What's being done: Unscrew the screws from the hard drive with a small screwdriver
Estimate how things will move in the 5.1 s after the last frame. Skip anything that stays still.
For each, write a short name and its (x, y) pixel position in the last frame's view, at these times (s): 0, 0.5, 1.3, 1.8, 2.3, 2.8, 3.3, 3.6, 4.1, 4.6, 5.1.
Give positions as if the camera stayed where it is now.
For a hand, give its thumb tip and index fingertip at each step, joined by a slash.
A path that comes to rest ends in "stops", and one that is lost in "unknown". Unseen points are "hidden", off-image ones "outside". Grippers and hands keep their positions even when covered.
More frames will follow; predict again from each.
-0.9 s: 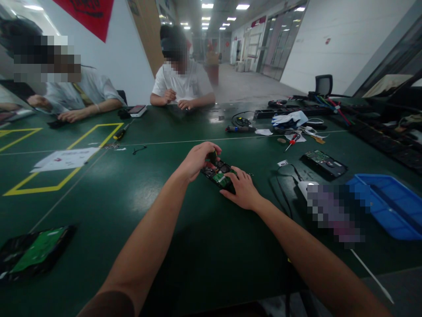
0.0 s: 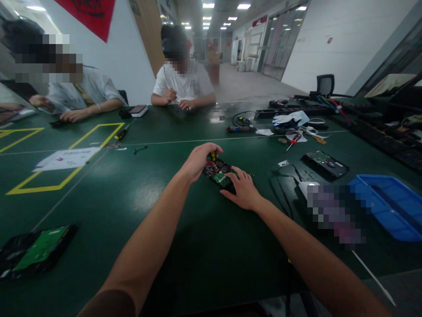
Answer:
left hand: (215, 146)/(221, 151) (217, 146)/(218, 148) (217, 147)/(220, 150) (215, 145)/(219, 145) (220, 145)/(223, 147) (219, 146)/(215, 144) (217, 146)/(220, 143) stops

